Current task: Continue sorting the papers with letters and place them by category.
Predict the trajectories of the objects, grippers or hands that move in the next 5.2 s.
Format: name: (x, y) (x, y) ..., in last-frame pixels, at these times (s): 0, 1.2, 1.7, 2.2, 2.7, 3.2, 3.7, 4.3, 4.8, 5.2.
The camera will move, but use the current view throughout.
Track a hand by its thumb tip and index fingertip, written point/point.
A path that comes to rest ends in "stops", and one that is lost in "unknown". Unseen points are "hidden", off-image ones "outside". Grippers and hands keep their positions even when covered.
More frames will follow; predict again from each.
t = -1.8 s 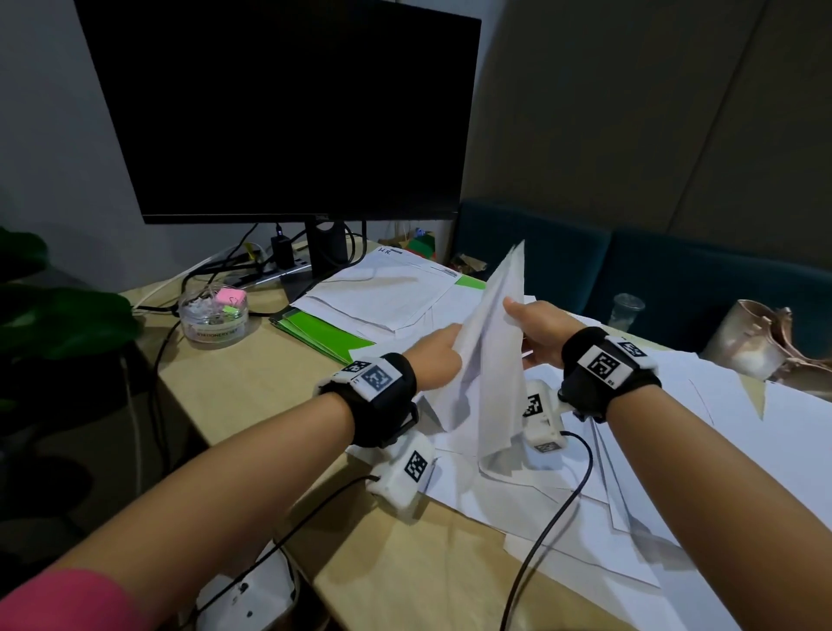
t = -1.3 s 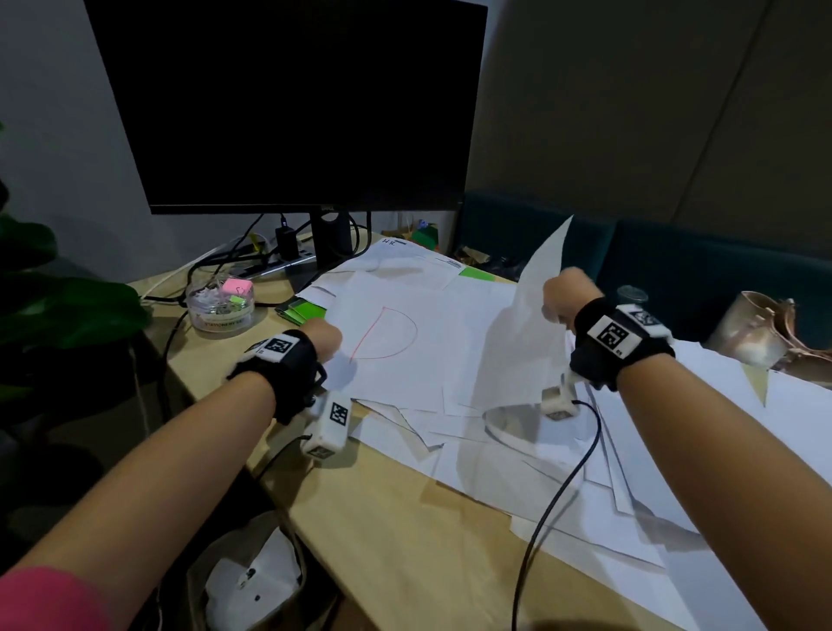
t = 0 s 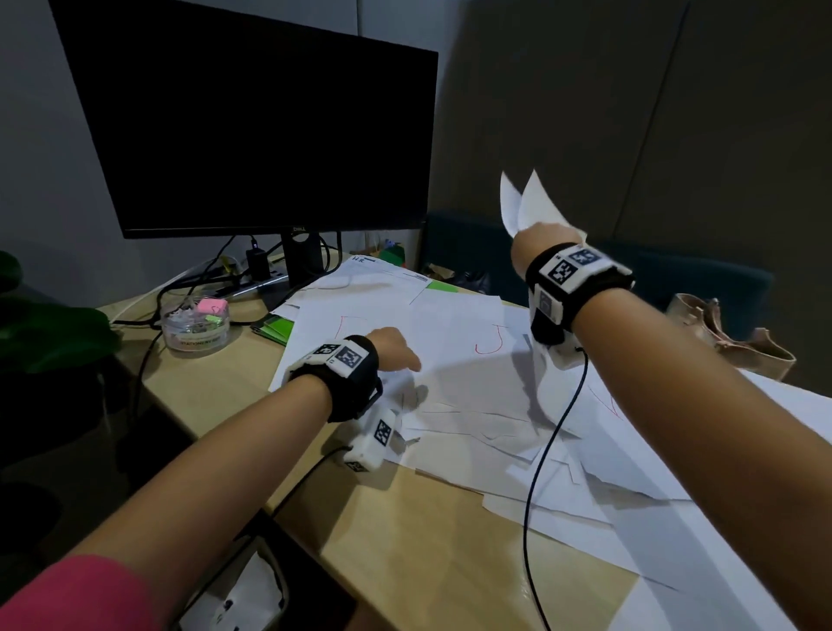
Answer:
white paper with red letter L and its bunch of sheets: (534, 215) (610, 370) (610, 374) (548, 349) (500, 374) (466, 394) (488, 387) (513, 379) (416, 356) (418, 358)
white sheet with red letter W: hidden (580, 381) (592, 388) (486, 366) (458, 370) (442, 367) (440, 369) hidden hidden hidden
white sheet with red letter J: (478, 343) (478, 343) (478, 343) (478, 343) (478, 343) (478, 343) (478, 343) (478, 343) (478, 343) (509, 344)
left hand: (418, 368)/(398, 354) (551, 381)/(546, 377) (584, 401)/(578, 392) (434, 366)/(426, 363) (434, 381)/(424, 376) (438, 352)/(426, 376) (452, 336)/(430, 355) (474, 388)/(446, 372) (354, 358)/(350, 350) (353, 364)/(342, 344)
right hand: (537, 258)/(534, 257) (620, 315)/(624, 315) (627, 352)/(637, 352) (555, 325)/(554, 329) (492, 356)/(503, 357) (463, 395)/(474, 389) (457, 361)/(479, 383) (567, 379)/(578, 377) (564, 366)/(581, 365) (533, 356)/(537, 357)

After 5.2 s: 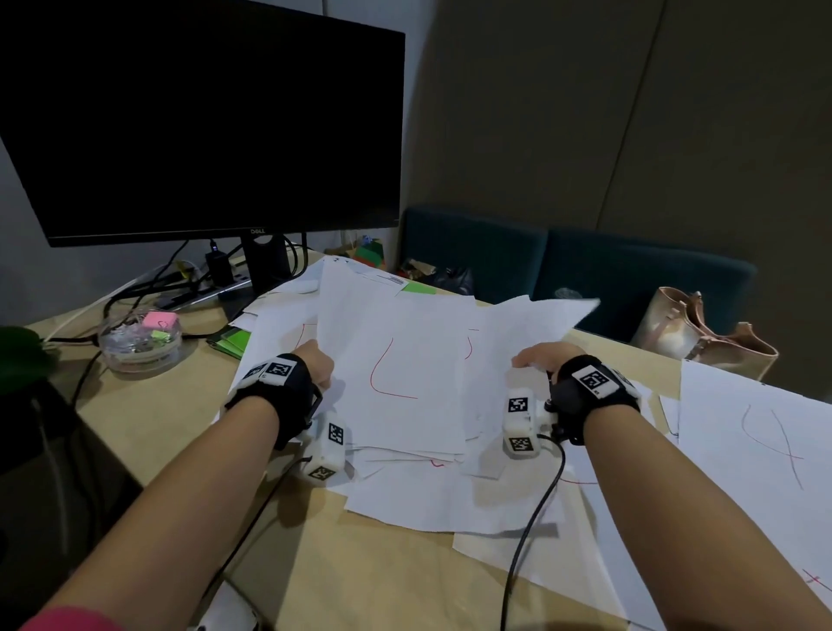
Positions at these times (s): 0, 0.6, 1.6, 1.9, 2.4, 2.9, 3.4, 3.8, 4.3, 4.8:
white paper with red letter L and its bunch of sheets: (391, 371) (402, 379) (347, 359) (343, 363) stops
white sheet with red letter J: (487, 354) (557, 383) hidden hidden hidden hidden hidden hidden hidden hidden
left hand: (319, 381)/(308, 357) (329, 364)/(317, 345) (271, 349)/(263, 334) (266, 369)/(264, 356) (265, 368)/(263, 363) (265, 371)/(263, 360) (265, 374)/(264, 366) (261, 374)/(258, 374) (258, 373)/(257, 362) (258, 373)/(255, 368)
right hand: (513, 367)/(518, 368) (638, 373)/(646, 367) (499, 354)/(516, 335) (465, 342)/(498, 316) (457, 352)/(490, 343) (458, 353)/(486, 340) (457, 350)/(491, 333) (457, 349)/(488, 328) (458, 351)/(490, 338) (458, 352)/(483, 339)

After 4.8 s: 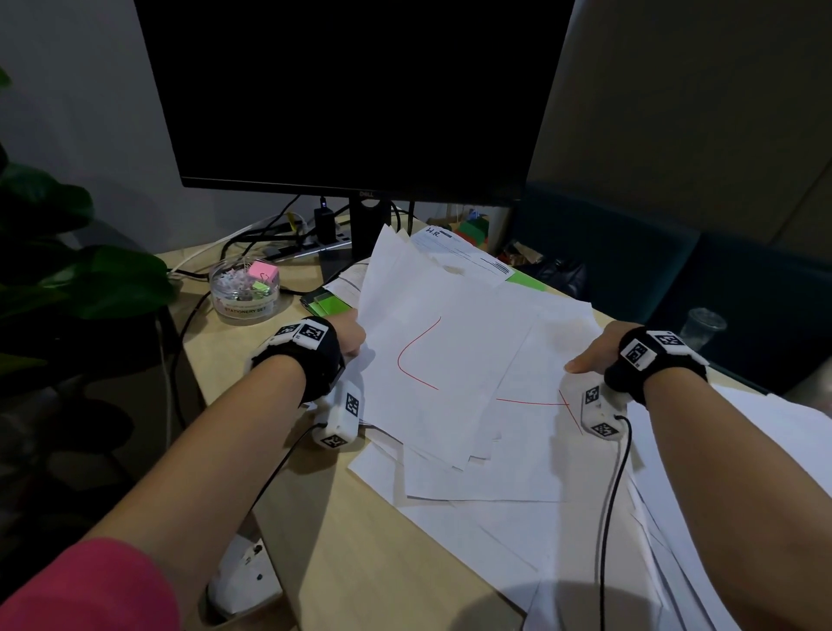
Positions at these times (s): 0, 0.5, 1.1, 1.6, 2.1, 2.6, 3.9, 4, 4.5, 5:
white sheet with red letter I: (525, 407) (527, 403) (544, 402) (588, 420) (576, 418) (557, 412) (630, 511) (668, 557) stops
left hand: (344, 348)/(342, 341) (347, 344)/(343, 331) (344, 346)/(348, 333) (347, 344)/(352, 329) (351, 336)/(348, 312) (345, 350)/(345, 335) (348, 343)/(351, 334) (347, 343)/(350, 335) (345, 345)/(349, 333) (357, 330)/(358, 326)
right hand: (564, 374)/(599, 366) (570, 376)/(603, 363) (623, 369)/(635, 356) (675, 400)/(700, 395) (564, 366)/(594, 320) (517, 369)/(555, 329) (534, 403)/(559, 356) (534, 405)/(559, 358) (550, 419)/(572, 370) (566, 426)/(589, 376)

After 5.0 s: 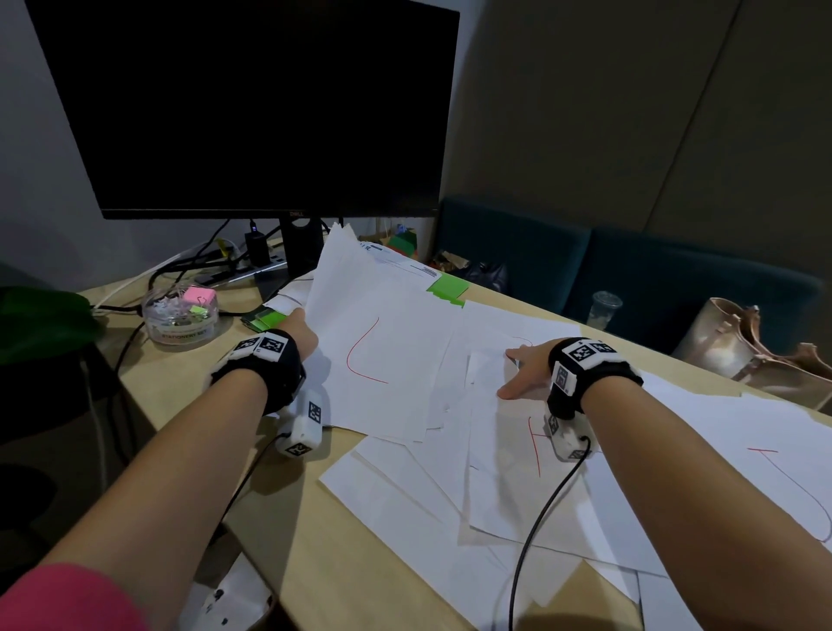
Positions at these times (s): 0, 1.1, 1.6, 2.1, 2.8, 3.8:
white paper with red letter L and its bunch of sheets: (372, 351) (487, 255) (473, 257) (476, 245) (474, 257) (475, 242)
left hand: (301, 337)/(302, 334) (404, 293)/(418, 256) (404, 292)/(401, 259) (405, 282)/(401, 249) (412, 284)/(401, 256) (411, 285)/(396, 259)
right hand: (496, 392)/(511, 350) (548, 290)/(548, 267) (530, 289)/(534, 275) (534, 283)/(530, 261) (526, 290)/(525, 268) (519, 286)/(516, 268)

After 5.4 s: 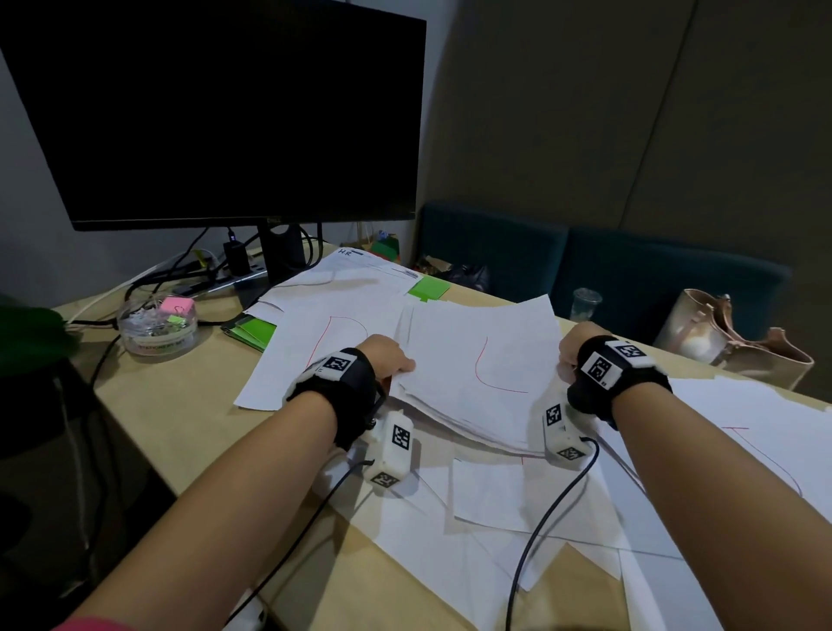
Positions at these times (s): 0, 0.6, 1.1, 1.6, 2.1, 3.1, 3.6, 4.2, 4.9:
white paper with red letter L and its bunch of sheets: (487, 368) (540, 285) (498, 313) (494, 303) (451, 366) (364, 283) (354, 291) (354, 300) (355, 293)
white sheet with red letter I: (553, 471) (553, 471) (553, 471) (553, 471) (553, 471) (553, 471) (553, 471) (525, 413) (478, 402)
paper stack with red letter N: hidden (442, 352) (432, 371) (437, 363) hidden hidden hidden hidden hidden
left hand: (415, 368)/(403, 361) (363, 357)/(362, 347) (381, 372)/(350, 354) (378, 374)/(356, 348) (406, 349)/(390, 354) (313, 312)/(300, 289) (302, 322)/(295, 295) stops

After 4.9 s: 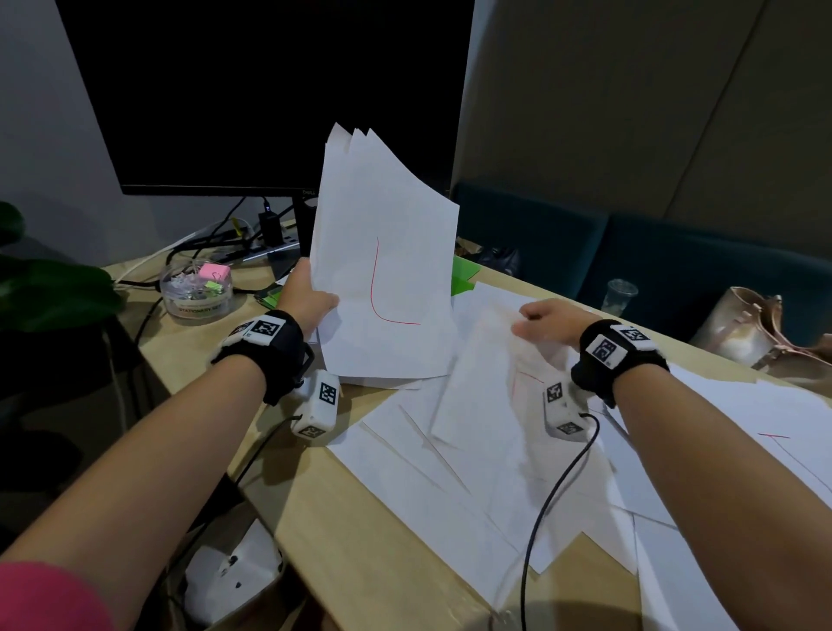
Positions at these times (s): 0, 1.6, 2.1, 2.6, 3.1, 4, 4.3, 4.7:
white paper with red letter L and its bunch of sheets: (386, 271) (415, 347) (380, 333) hidden hidden hidden hidden hidden
white sheet with red letter I: (520, 390) (534, 337) (478, 351) (412, 320) (380, 320) (396, 327) (398, 326) (427, 300)
white sheet with red number 6: hidden (554, 445) (554, 445) (554, 445) (554, 445) (540, 429) (541, 427) (540, 422)
left hand: (334, 299)/(327, 270) (374, 348)/(365, 342) (393, 362)/(388, 345) (337, 331)/(330, 307) (303, 325)/(300, 306) (317, 326)/(317, 309) (320, 319)/(322, 298) (340, 276)/(341, 253)
right hand: (515, 328)/(534, 332) (583, 311)/(576, 308) (546, 331)/(532, 326) (530, 351)/(541, 332) (532, 382)/(562, 355) (511, 400)/(496, 355) (507, 388)/(515, 333) (651, 427)/(659, 411)

